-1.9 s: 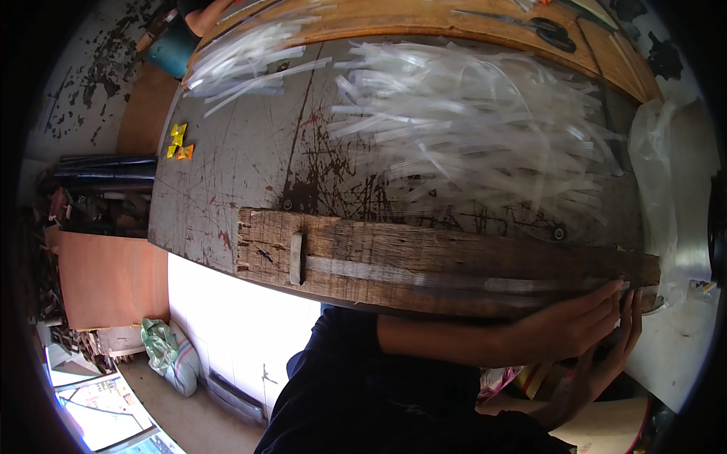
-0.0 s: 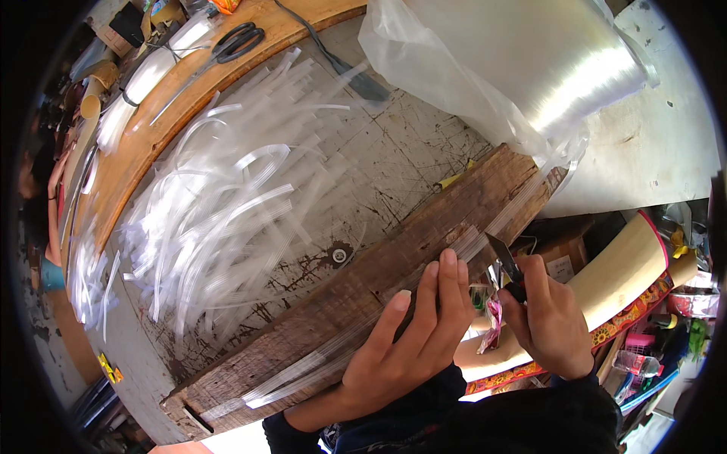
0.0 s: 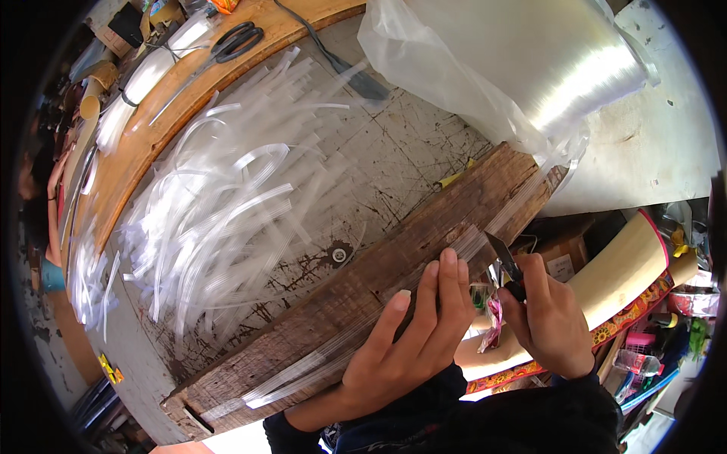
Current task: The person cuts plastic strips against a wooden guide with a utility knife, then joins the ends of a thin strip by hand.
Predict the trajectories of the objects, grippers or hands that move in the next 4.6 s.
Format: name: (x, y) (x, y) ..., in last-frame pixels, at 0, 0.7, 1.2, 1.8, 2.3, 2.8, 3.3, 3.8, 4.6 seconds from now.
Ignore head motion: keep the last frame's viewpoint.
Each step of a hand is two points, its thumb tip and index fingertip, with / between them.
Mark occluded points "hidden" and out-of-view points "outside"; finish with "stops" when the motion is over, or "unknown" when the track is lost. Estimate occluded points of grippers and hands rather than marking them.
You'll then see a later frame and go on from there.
red utility knife: (508, 267) (509, 271) (507, 278) (499, 298) (499, 280) (499, 261) (494, 304) (466, 320) hidden
small bunch of clear plastic strips: (358, 338) (352, 347) (353, 351) (388, 336) (360, 347) (323, 335) (297, 349) (303, 350) hidden
large pile of clear plastic strips: (227, 204) (227, 204) (227, 204) (227, 204) (227, 204) (227, 204) (227, 204) (227, 204) (212, 211)
left hand: (444, 290)/(451, 270) (449, 292)/(454, 270) (446, 296)/(456, 280) (453, 303)/(458, 285) (449, 308)/(452, 279) (438, 294)/(452, 262) (361, 347)/(331, 319) (317, 371)/(299, 359) (205, 318)/(162, 258)
right hand: (503, 299)/(513, 263) (504, 299)/(513, 265) (503, 305)/(520, 284) (494, 312)/(514, 299) (493, 300)/(512, 285) (494, 285)/(512, 274) (462, 279)/(479, 237) (445, 287)/(436, 253) (318, 215)/(263, 166)

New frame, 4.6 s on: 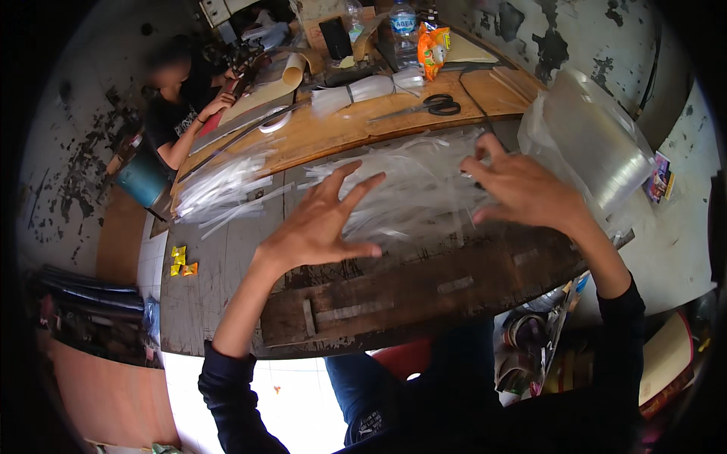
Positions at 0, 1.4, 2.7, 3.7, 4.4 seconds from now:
red utility knife: hidden (482, 156) (529, 173) stops
large pile of clear plastic strips: (403, 193) (397, 177) stops
thin gray tying strip: (475, 102) (475, 102) (483, 114) (481, 84) (480, 245)
left hand: (372, 249)/(381, 190) (345, 219)/(346, 177) (316, 180)/(310, 160) (308, 176)/(302, 154) (420, 341)/(413, 326)
right hand: (485, 213)/(474, 173) (451, 197)/(420, 142) (519, 157)/(517, 152) (486, 89)/(476, 71) (467, 317)/(471, 291)

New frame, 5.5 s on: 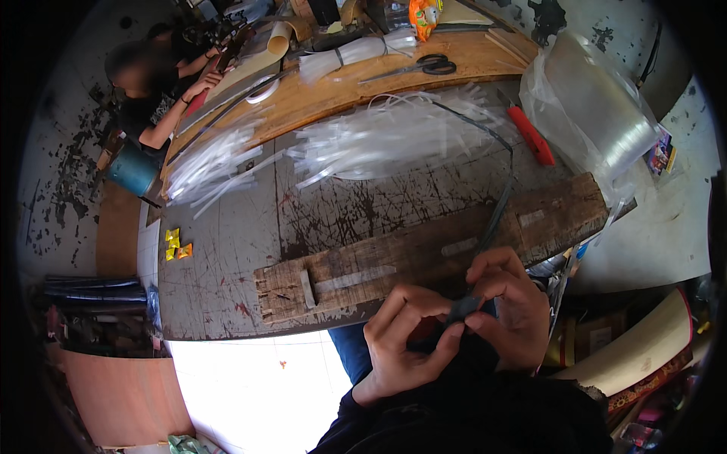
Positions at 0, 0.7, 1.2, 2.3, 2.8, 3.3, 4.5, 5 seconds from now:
thin gray tying strip: (503, 199) (501, 199) (467, 280) (322, 366) (268, 357) (417, 284) (418, 259) (382, 306)
thin gray tying strip: hidden hidden hidden hidden (588, 261) (460, 313) (492, 273) (531, 129)
left hand: (459, 319)/(453, 308) (459, 319)/(459, 310) (326, 314)/(329, 304) (132, 356)/(131, 347) (206, 346)/(203, 329) (412, 287)/(410, 274) (393, 298)/(405, 271) (247, 342)/(268, 313)
right hand: (460, 325)/(473, 310) (469, 310)/(469, 306) (573, 249)/(559, 240) (656, 275)/(652, 270) (605, 254)/(601, 252) (460, 329)/(466, 317) (491, 285)/(491, 281) (520, 52)/(516, 55)

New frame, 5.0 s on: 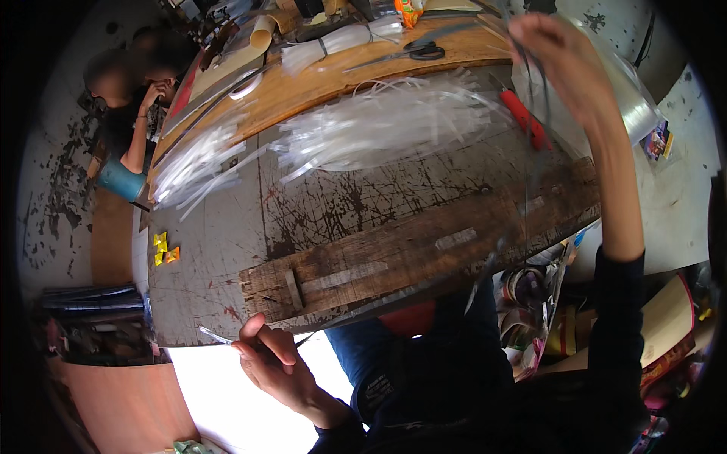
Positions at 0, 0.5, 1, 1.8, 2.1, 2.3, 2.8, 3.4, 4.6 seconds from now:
thin gray tying strip: (381, 303) (363, 219) (363, 212) (447, 292) (462, 319) (450, 319) (449, 325) (441, 303) (457, 318)
thin gray tying strip: (534, 113) (531, 49) (468, 48) stops
left hand: (239, 346)/(259, 314) (196, 358)/(205, 337) (187, 384)/(194, 372) (380, 343)/(393, 330) (463, 341)/(442, 310) (460, 341)/(441, 319) (460, 335)/(429, 295) (437, 295)/(410, 253) (447, 319)/(397, 283)
right hand: (522, 32)/(517, 36) outside/(518, 4) (422, 179)/(421, 177) (455, 308)/(454, 290) (452, 331)/(466, 324) (451, 327)/(466, 320) (455, 321)/(468, 309) (449, 303)/(457, 286) (450, 307)/(457, 298)

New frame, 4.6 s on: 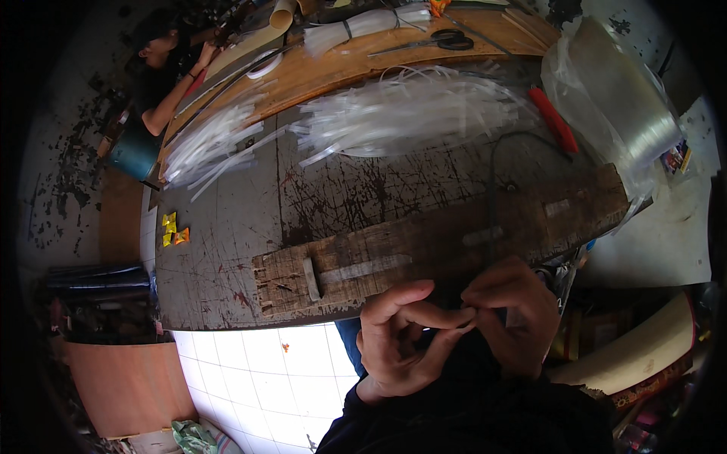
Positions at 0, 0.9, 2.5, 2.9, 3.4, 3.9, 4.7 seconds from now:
thin gray tying strip: (471, 318) hidden hidden hidden hidden (409, 332) (400, 337)
left hand: (461, 318)/(415, 280) (427, 295)/(426, 283) (430, 282)/(426, 269) (435, 256)/(430, 245) (437, 277)/(431, 265) (424, 335)/(415, 315) (276, 357)/(288, 340)
right hand: (465, 305)/(473, 297) (504, 324)/(501, 320) (491, 332)/(481, 329) (493, 355)/(475, 335) (475, 337)/(469, 325) (440, 336)/(431, 328) (542, 262)/(538, 256)

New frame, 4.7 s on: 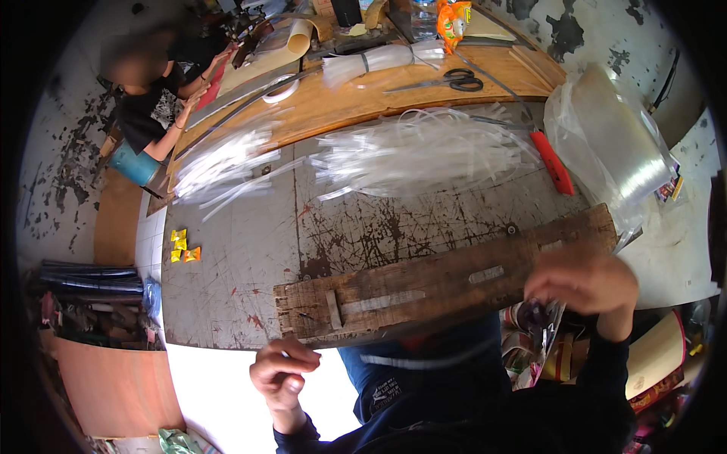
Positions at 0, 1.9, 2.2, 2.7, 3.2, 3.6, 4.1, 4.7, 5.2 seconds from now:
thin gray tying strip: (415, 362) (332, 270) (338, 268) (441, 216) (436, 211) (336, 254) (345, 256) (344, 253) (268, 261)
thin gray tying strip: hidden (226, 277) (226, 277) (226, 277) (209, 293) (198, 303) (207, 275) (187, 273) (170, 281)
yellow wrapped candies: (183, 247) hidden (235, 149) (499, 53) (491, 63) stops
left hand: (300, 380)/(308, 365) (182, 238)/(178, 234) (248, 165)/(246, 155) (503, 64)/(503, 51) (399, 151)/(408, 120) (254, 312)/(238, 280) (238, 277)/(203, 272) (197, 238)/(171, 238) (287, 300)/(286, 290)
right hand: (535, 298)/(532, 293) (367, 259)/(367, 257) (363, 267)/(359, 261) (349, 278)/(348, 270) (369, 260)/(363, 254) (363, 254)/(356, 255) (372, 250)/(364, 249) (368, 251)/(358, 250) (270, 241)/(278, 238)

